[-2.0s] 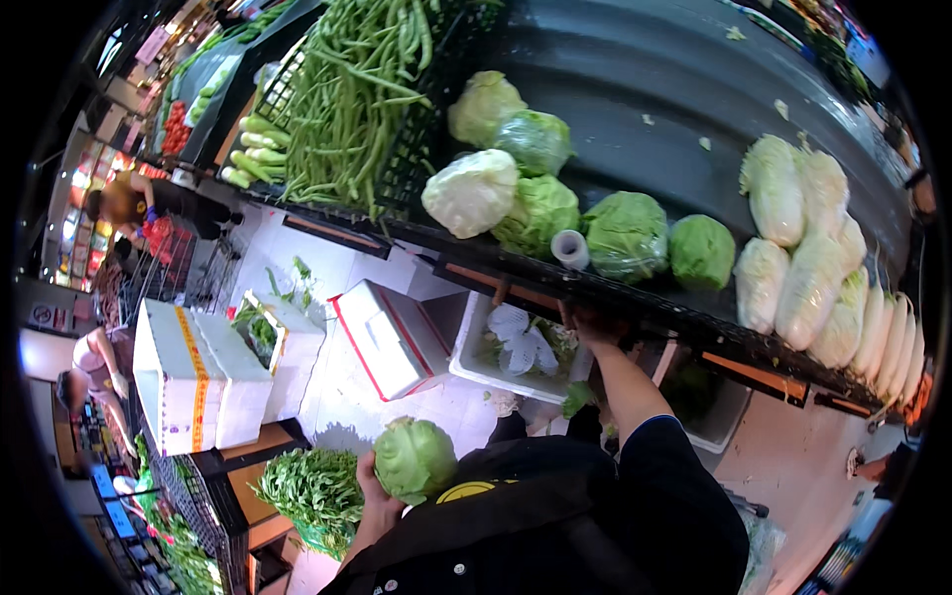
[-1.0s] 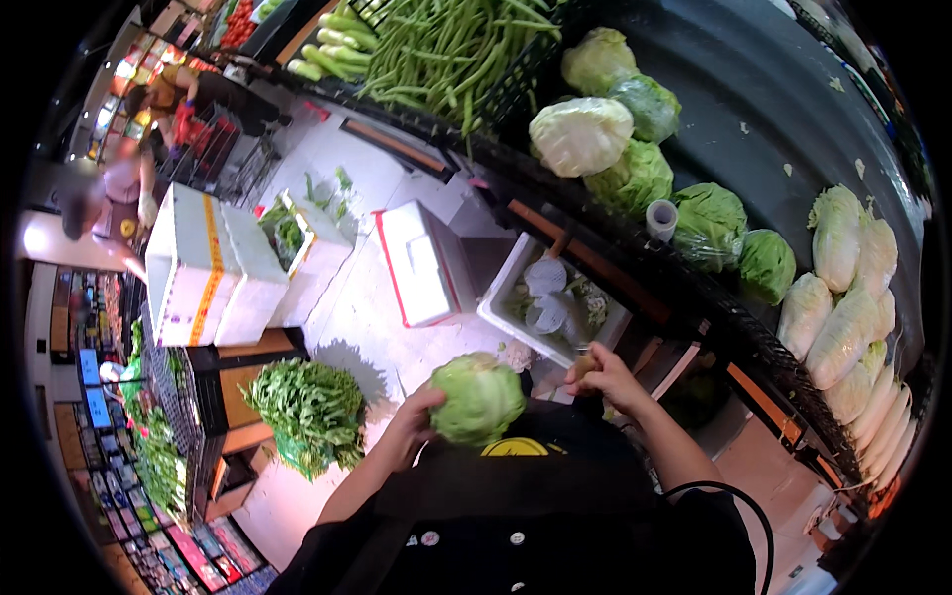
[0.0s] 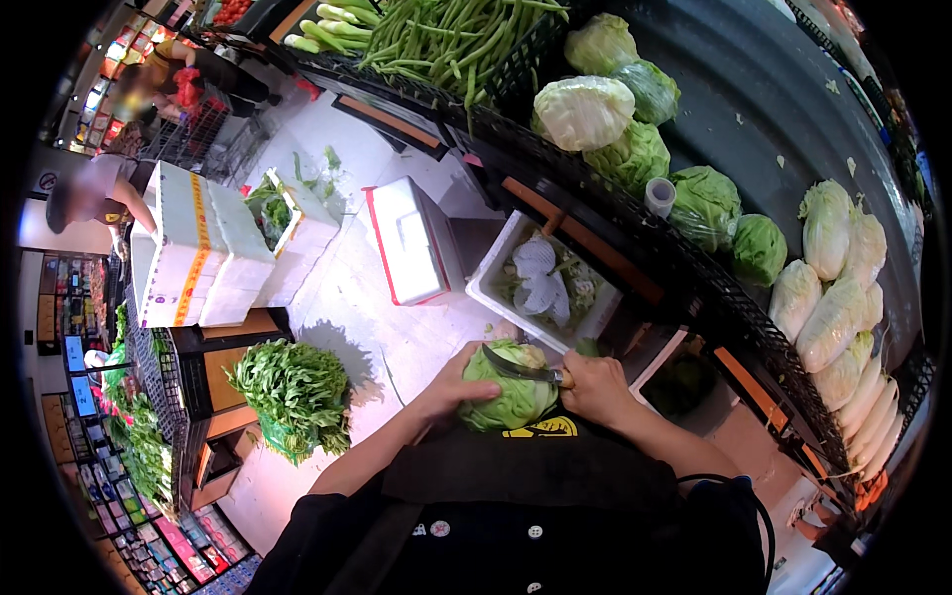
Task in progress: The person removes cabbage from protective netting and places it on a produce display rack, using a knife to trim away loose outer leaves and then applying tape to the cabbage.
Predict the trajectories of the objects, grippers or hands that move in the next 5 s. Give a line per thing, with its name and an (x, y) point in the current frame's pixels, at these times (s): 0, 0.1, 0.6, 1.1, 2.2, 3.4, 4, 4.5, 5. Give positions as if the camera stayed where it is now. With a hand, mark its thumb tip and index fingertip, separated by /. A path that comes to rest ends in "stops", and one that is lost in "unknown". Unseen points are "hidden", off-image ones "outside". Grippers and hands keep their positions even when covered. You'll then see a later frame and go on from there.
green cabbage head: (507, 387) (507, 387) (474, 384) (470, 374) (692, 191) (692, 191) (717, 199) (683, 244) (654, 263)
curved knife with wooden handle: (525, 370) (567, 360) hidden hidden hidden hidden hidden hidden hidden
roll of clear tape: (659, 196) (659, 196) (659, 196) (659, 196) (720, 281) (668, 249) (663, 316) (779, 260) (726, 345)
left hand: (500, 388)/(502, 347) (498, 399)/(503, 350) (448, 384)/(465, 349) (437, 376)/(461, 345) (714, 286)/(725, 256) (655, 148)/(662, 137) (678, 230)/(713, 153) (657, 288)/(662, 177) (570, 219)/(656, 214)
right hand: (565, 378)/(571, 371) (582, 372)/(589, 369) (606, 294)/(615, 277) (632, 263)/(626, 242) (722, 308)/(751, 265) (672, 243)/(682, 235) (688, 336)/(656, 295) (846, 319)/(777, 182) (727, 367)/(741, 319)

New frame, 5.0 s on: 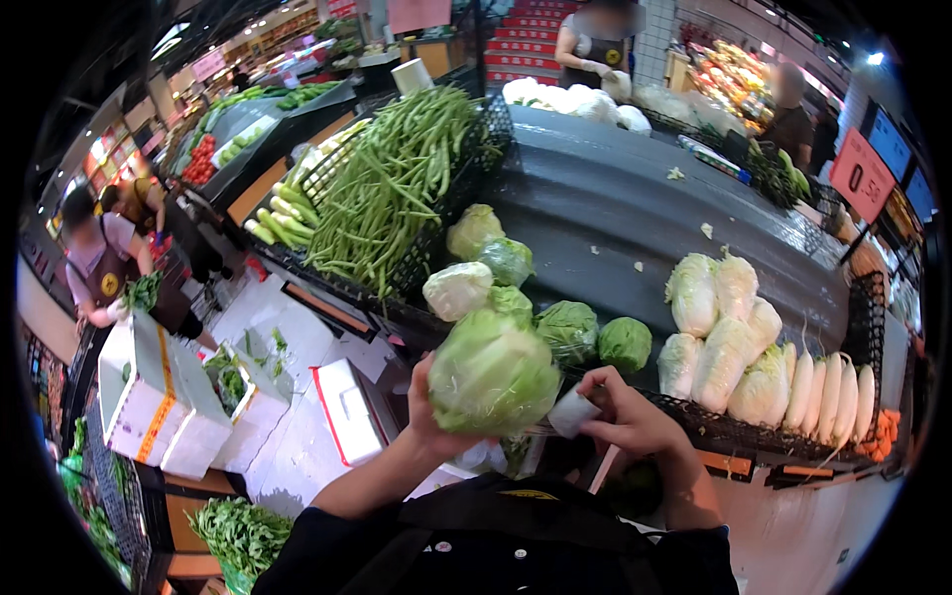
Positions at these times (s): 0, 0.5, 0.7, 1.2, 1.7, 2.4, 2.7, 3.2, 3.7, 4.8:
green cabbage head: (492, 373) (550, 477) (565, 317) (554, 277) stops
green cabbage head: hidden hidden hidden hidden hidden hidden hidden outside outside (538, 522)
roll of clear tape: (573, 412) (602, 294) (632, 355) (540, 339) (528, 337) stops
white foam netting sleeve: hidden hidden hidden hidden hidden hidden hidden outside outside (538, 530)
large clear plastic bag of cabbages: hidden (727, 592) (727, 592) (727, 592) (727, 592) outside outside outside stops
left hand: (433, 359)/(491, 345) (514, 446)/(548, 427) (557, 339)/(552, 284) (510, 334)/(515, 311) (439, 397)/(447, 390) (608, 540)/(616, 539) outside outside outside (564, 466)/(584, 484)
right hand: (585, 428)/(582, 392) (601, 321)/(611, 305) (632, 352)/(642, 336) (542, 355)/(544, 334) (560, 451)/(566, 445) outside outside outside outside (587, 549)/(595, 507)

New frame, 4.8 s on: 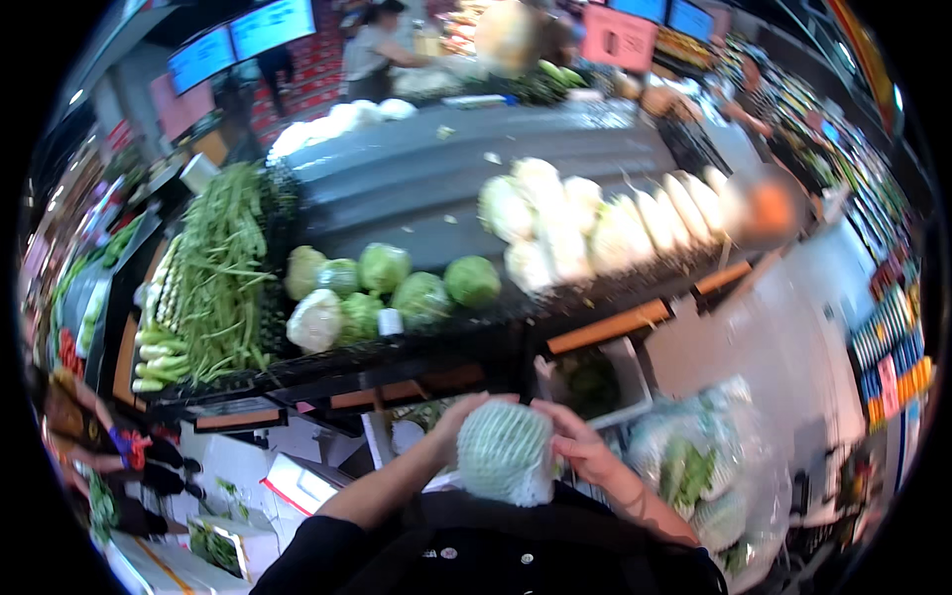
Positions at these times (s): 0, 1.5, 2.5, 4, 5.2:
green cabbage head: (503, 451) (417, 440) (402, 460) (314, 508) (432, 362)
white foam netting sleeve: (509, 457) (415, 434) (412, 450) (419, 413) hidden
left hand: (486, 396)/(515, 399) (393, 442)/(397, 403) (390, 468)/(390, 425) (293, 522)/(294, 487) (412, 383)/(400, 341)
right hand: (553, 437)/(534, 406) (400, 373)/(401, 384) (448, 424)/(438, 424) (452, 396)/(449, 391) (448, 372)/(449, 298)

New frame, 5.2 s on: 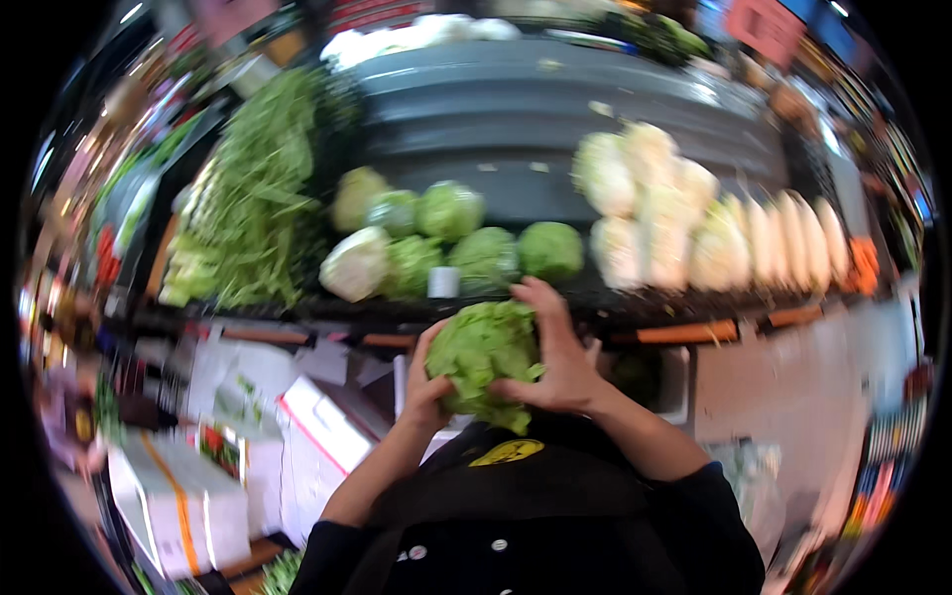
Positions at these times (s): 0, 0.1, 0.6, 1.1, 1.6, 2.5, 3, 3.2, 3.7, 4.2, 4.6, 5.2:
green cabbage head: (483, 361) (503, 368) (539, 348) (484, 329) (514, 356) (506, 415) (513, 422) (519, 422) (508, 413) (503, 382) (534, 364) (485, 362)
torn green cabbage leaves: hidden hidden (600, 320) (638, 323) hidden hidden hidden hidden hidden hidden hidden hidden
torn green cabbage leaves: hidden hidden hidden hidden hidden hidden hidden hidden (572, 382) (643, 361) hidden hidden
left hand: (453, 380)/(451, 318) (468, 378)/(478, 324) (506, 352)/(509, 310) (433, 338)/(464, 310) (477, 335)/(491, 303) (422, 378)/(458, 375) (471, 338)/(503, 351) (489, 333)/(510, 354) (497, 392)/(505, 359) (467, 343)/(511, 346) (476, 338)/(497, 339) (433, 360)/(474, 333)
right hand: (499, 380)/(523, 292) (508, 393)/(518, 322) (589, 341)/(603, 312) (640, 335)/(631, 335) (570, 346)/(527, 327) (524, 369)/(499, 374) (513, 413)/(486, 366) (529, 427)/(489, 378) (526, 368)/(522, 336) (633, 360)/(640, 374) (573, 375)/(541, 325) (573, 322)/(545, 312)

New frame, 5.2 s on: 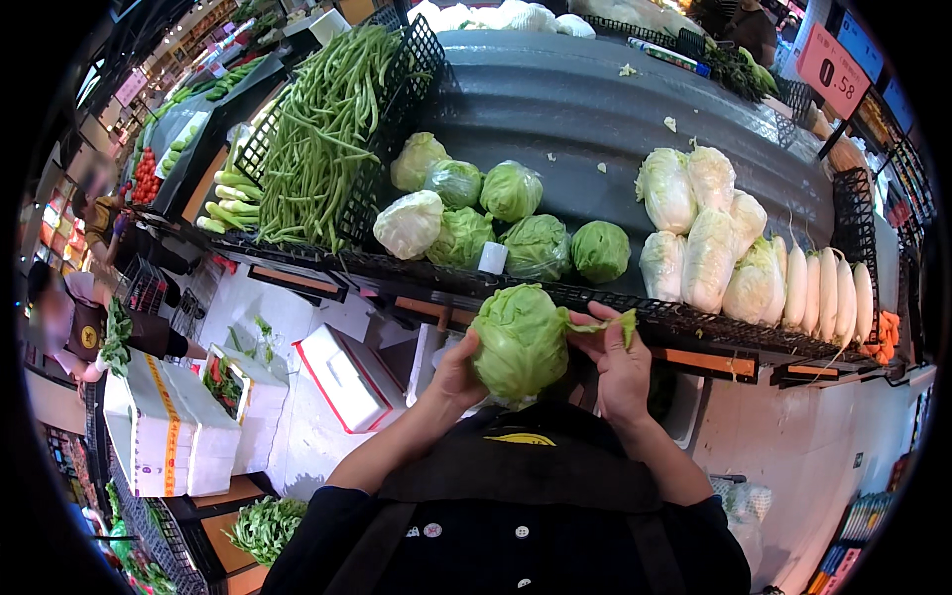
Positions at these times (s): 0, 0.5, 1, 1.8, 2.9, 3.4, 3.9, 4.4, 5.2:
green cabbage head: (519, 344) (515, 337) (517, 333) (511, 332) (489, 379) (499, 394) (504, 398) (500, 409) (519, 411)
torn green cabbage leaves: (610, 323) (571, 356) hidden hidden (560, 380) (565, 392) (578, 386) (580, 378) hidden
left hand: (470, 330)/(513, 314) (484, 368)/(493, 302) (500, 349)/(491, 293) (486, 327)/(484, 284) (445, 383)/(480, 332) (465, 409)/(496, 344) (479, 421)/(497, 335) (458, 435)/(493, 362) (487, 408)/(538, 345)
right hand: (616, 319)/(590, 306) (544, 371)/(555, 332) (528, 364)/(525, 322) (527, 364)/(536, 348) (543, 369)/(548, 353) (554, 380)/(549, 356) (574, 368)/(573, 359) (578, 360)/(578, 357) (614, 357)/(590, 357)

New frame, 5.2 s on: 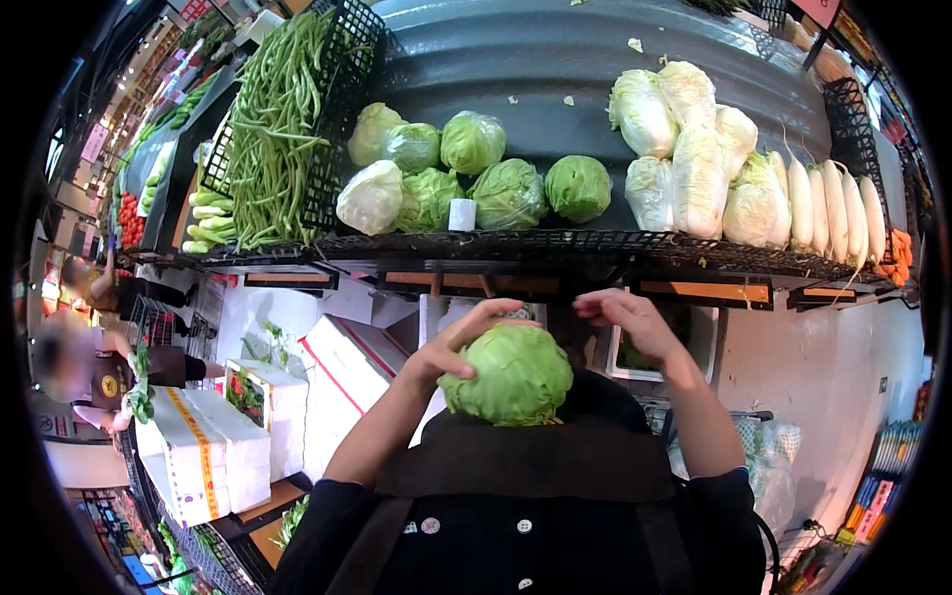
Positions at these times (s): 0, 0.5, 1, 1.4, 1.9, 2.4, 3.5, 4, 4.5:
green cabbage head: (507, 375) (518, 383) (478, 338) (489, 357) (507, 385) (445, 404) (423, 412) (434, 419) (432, 421)
curved knife with wooden handle: hidden hidden hidden hidden hidden hidden (465, 343) (445, 399) (452, 390)
torn green cabbage leaves: hidden hidden (560, 320) (543, 328) (597, 319) hidden hidden hidden hidden
left hand: (469, 377)/(520, 300) (494, 386)/(525, 295) (426, 335)/(460, 288) (438, 340)/(486, 322) (473, 398)/(508, 338) (400, 380)/(431, 372) (395, 438)/(413, 385) (416, 445)/(416, 393) (416, 442)/(420, 397)
right hand: (606, 301)/(582, 304) (537, 347)/(535, 341) (544, 339)/(562, 302) (531, 358)/(536, 331) (595, 322)/(585, 317) (560, 339)/(568, 318) (490, 369)/(498, 345) (475, 403)/(480, 382) (470, 386)/(477, 373)

